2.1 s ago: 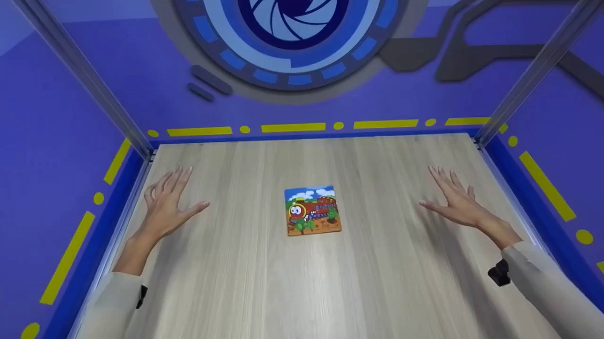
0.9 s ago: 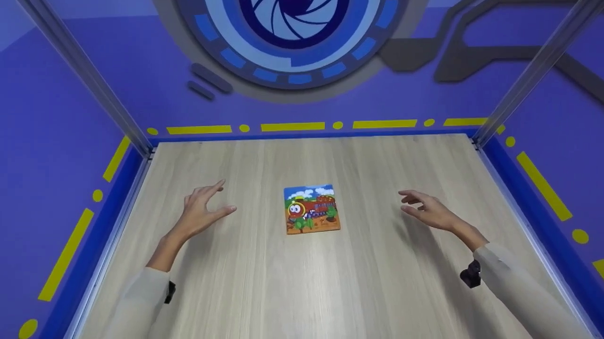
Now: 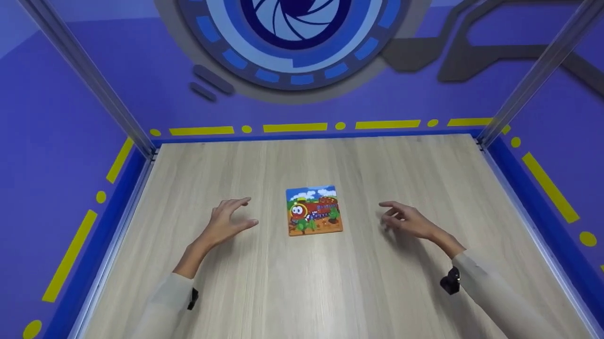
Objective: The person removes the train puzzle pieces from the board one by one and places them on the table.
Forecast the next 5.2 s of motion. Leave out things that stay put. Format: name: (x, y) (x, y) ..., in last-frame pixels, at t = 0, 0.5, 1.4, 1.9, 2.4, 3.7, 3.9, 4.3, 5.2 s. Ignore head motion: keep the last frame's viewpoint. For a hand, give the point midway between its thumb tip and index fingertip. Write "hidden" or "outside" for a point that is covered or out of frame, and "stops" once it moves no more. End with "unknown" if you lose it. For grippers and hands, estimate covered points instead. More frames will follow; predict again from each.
left hand: (257, 213) (274, 220) (302, 219) (313, 218) (311, 219) (320, 221) stops
right hand: (385, 215) (367, 219) (343, 217) (339, 221) (337, 229) (331, 211) stops

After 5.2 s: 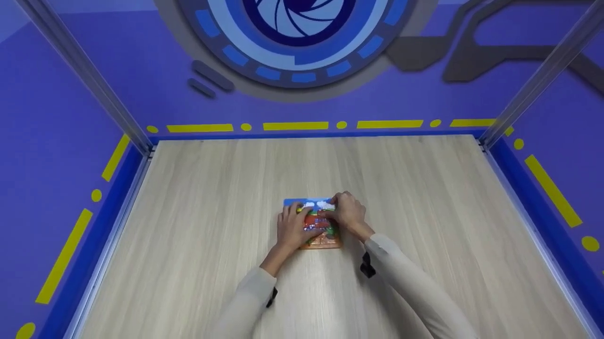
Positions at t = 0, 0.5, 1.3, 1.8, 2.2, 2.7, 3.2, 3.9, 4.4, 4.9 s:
corner puzzle piece with cloud and red tab: (327, 206) (325, 206) (325, 205) (324, 204) (325, 205) (326, 204) (333, 205) (376, 203) (396, 206) (397, 207)
right hand: (330, 212) (330, 212) (332, 211) (331, 210) (330, 211) (330, 208) (339, 208) (381, 206) (401, 210) (402, 211)

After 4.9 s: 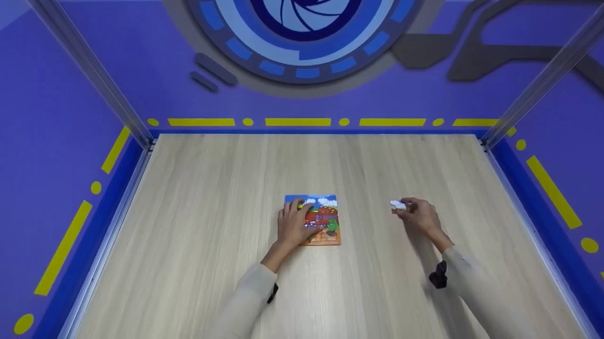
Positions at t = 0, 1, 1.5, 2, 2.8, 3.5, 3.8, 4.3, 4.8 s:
edge puzzle piece with cloud and blue sky: (311, 201) (311, 201) (311, 201) (311, 202) (311, 203) (310, 202) (310, 202) (322, 201) (348, 199)
right hand: (403, 210) (365, 205) (328, 207) (318, 206) (317, 207) (317, 206) (318, 204) (330, 203) (355, 200)

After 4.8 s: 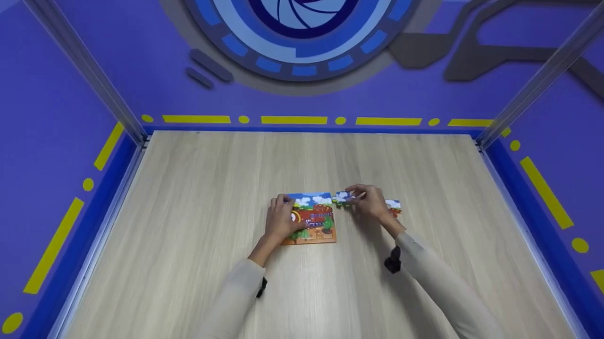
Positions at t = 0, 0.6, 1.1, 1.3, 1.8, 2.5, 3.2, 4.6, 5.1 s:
edge puzzle piece with cloud and blue sky: (343, 198) (364, 204) (370, 206) stops
corner puzzle piece with sky and greenery: (291, 198) (291, 198) (291, 198) (291, 198) (291, 198) (291, 198) (291, 201) (295, 202) (320, 200)
right hand: (350, 199) (372, 206) (379, 208) (378, 208) (376, 209) (336, 205) (301, 207) (305, 201) (324, 198)

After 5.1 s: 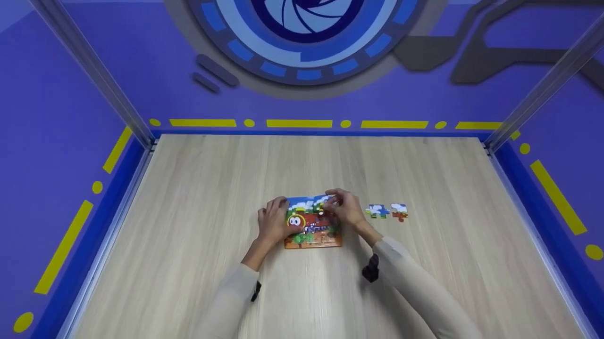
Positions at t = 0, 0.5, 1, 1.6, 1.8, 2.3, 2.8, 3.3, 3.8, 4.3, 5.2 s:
corner puzzle piece with sky and greenery: (325, 203) (345, 204) (352, 207) stops
red train carriage puzzle piece: (330, 223) (330, 223) (330, 223) (330, 223) (330, 223) (330, 223) (330, 223) (324, 220) (325, 220) (325, 218) (357, 219)
right hand: (329, 202) (351, 204) (359, 208) (360, 207) (360, 207) (351, 210) (331, 226) (333, 225) (333, 225) (334, 220) (365, 216)

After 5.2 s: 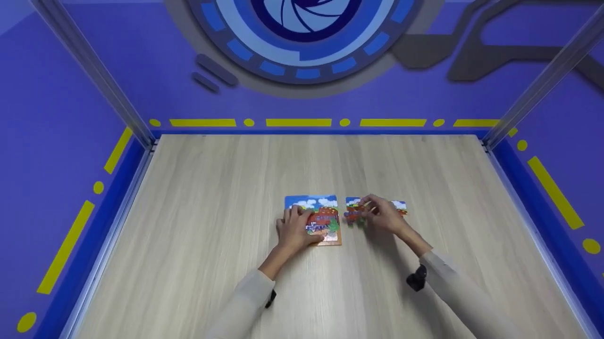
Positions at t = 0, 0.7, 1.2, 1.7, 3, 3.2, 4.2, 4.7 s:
red train carriage puzzle piece: (357, 217) (395, 218) (401, 226) stops
left hand: (323, 227) (323, 227) (322, 227) (322, 227) (318, 230) (314, 232) (309, 231) (308, 230)
right hand: (365, 214) (403, 219) (409, 225) (410, 226) (402, 228) (395, 230) (347, 227) (323, 223)

